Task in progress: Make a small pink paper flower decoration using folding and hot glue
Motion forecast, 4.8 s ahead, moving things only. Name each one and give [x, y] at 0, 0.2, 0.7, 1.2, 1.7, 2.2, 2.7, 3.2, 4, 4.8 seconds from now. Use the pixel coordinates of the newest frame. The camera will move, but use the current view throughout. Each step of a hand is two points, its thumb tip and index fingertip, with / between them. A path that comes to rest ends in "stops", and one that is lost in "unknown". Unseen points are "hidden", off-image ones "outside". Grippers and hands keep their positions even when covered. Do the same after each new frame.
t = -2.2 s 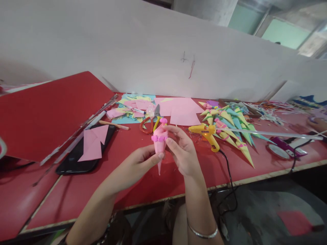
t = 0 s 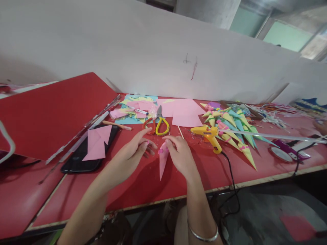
pink paper cone flower with bright pink trim: [163, 155] [164, 157] [164, 157] [164, 157] [164, 157] [164, 157] [164, 157] [164, 157] [164, 154] [160, 144]
left hand: [148, 143]/[153, 130] [151, 141]/[156, 130] [154, 144]/[159, 131] [159, 143]/[158, 148] [158, 144]/[153, 154] [139, 134]/[134, 147] [150, 140]/[155, 141] [160, 146]/[157, 142] [165, 158]/[158, 158] [162, 146]/[157, 142]
right hand: [168, 141]/[162, 139] [160, 145]/[156, 137] [157, 150]/[151, 148] [158, 146]/[153, 146] [157, 147]/[152, 147] [193, 131]/[191, 129] [187, 131]/[185, 127] [178, 133]/[176, 130] [177, 134]/[176, 133] [175, 135]/[172, 132]

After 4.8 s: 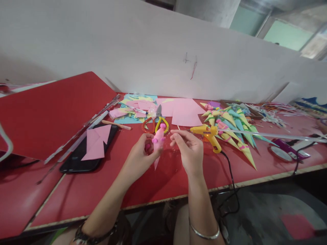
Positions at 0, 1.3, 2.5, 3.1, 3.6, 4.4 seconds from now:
left hand: [161, 146]/[156, 141] [163, 146]/[157, 140] [166, 150]/[161, 143] [160, 148]/[158, 149] stops
right hand: [174, 134]/[171, 132] [163, 141]/[167, 128] [161, 143]/[163, 133] [159, 144]/[160, 135] stops

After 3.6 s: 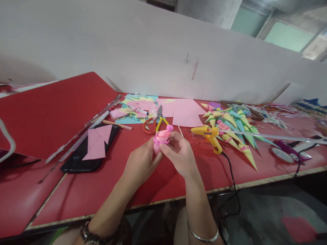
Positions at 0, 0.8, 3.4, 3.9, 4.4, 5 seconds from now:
pink paper cone flower with bright pink trim: [161, 140] [161, 140] [153, 150] [159, 142] [163, 138] [160, 142]
right hand: [159, 145]/[159, 137] [161, 145]/[160, 135] [142, 160]/[142, 143] [149, 147]/[151, 136] [154, 143]/[157, 133] [153, 145]/[155, 134]

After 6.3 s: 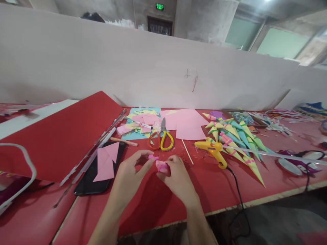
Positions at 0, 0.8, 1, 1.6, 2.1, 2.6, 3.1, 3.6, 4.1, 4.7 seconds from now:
pink paper cone flower with bright pink trim: [162, 167] [160, 176] [160, 176] [160, 176] [160, 176] [163, 175] [164, 157] [160, 159] [156, 160] [159, 158]
small bright pink trim piece: [152, 157] [157, 162] [156, 161] [192, 145] [164, 164] hidden hidden hidden [172, 151] [167, 157]
left hand: [154, 159]/[154, 158] [160, 163]/[159, 164] [159, 161]/[159, 162] [145, 157]/[145, 160] [141, 151]/[139, 165] [137, 154]/[135, 157] [135, 151]/[135, 151] [162, 163]/[162, 158] [157, 160]/[157, 154] [161, 163]/[159, 163]
right hand: [160, 174]/[160, 169] [159, 165]/[152, 161] [159, 164]/[152, 159] [191, 148]/[188, 144] [164, 164]/[162, 166] [171, 179]/[166, 163] [170, 165]/[166, 159] [160, 168]/[154, 156] [174, 155]/[170, 151] [169, 158]/[165, 155]

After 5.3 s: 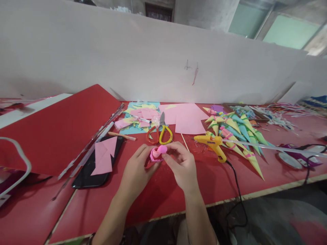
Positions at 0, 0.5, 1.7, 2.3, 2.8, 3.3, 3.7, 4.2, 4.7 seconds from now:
pink paper cone flower with bright pink trim: [157, 154] [159, 155] [162, 154] [150, 150] [149, 152] [150, 150] [157, 154] [158, 153] [156, 158]
left hand: [157, 158]/[159, 155] [158, 159]/[159, 159] [162, 159]/[161, 160] [157, 156]/[159, 160] [152, 156]/[158, 160] [153, 155]/[159, 156] [161, 160]/[157, 171] [163, 164]/[162, 168] [166, 165]/[164, 170]
right hand: [164, 154]/[162, 149] [163, 155]/[162, 151] [168, 151]/[165, 151] [162, 156]/[158, 146] [161, 155]/[155, 152] [174, 146]/[171, 147] [178, 144]/[174, 144] [171, 147]/[170, 145] [171, 150]/[170, 148]

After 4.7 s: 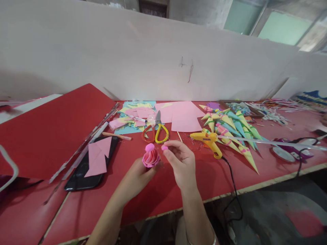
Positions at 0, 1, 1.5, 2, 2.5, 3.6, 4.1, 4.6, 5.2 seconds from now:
pink paper cone flower with bright pink trim: [151, 157] [153, 157] [152, 157] [154, 158] [153, 160] [153, 156] [153, 157] [153, 153] [154, 152]
left hand: [161, 164]/[159, 169] [158, 159]/[160, 159] [158, 160]/[156, 165] [160, 164]/[161, 169] [163, 168]/[161, 171] [158, 162]/[158, 168] [159, 162]/[154, 170] [159, 159]/[152, 171] [151, 157]/[148, 163]
right hand: [164, 149]/[164, 147] [160, 152]/[155, 152] [160, 152]/[156, 151] [163, 150]/[161, 151] [167, 147]/[164, 146] [168, 146]/[167, 150] [167, 147]/[165, 145] [161, 152]/[158, 150] [162, 151]/[161, 147]

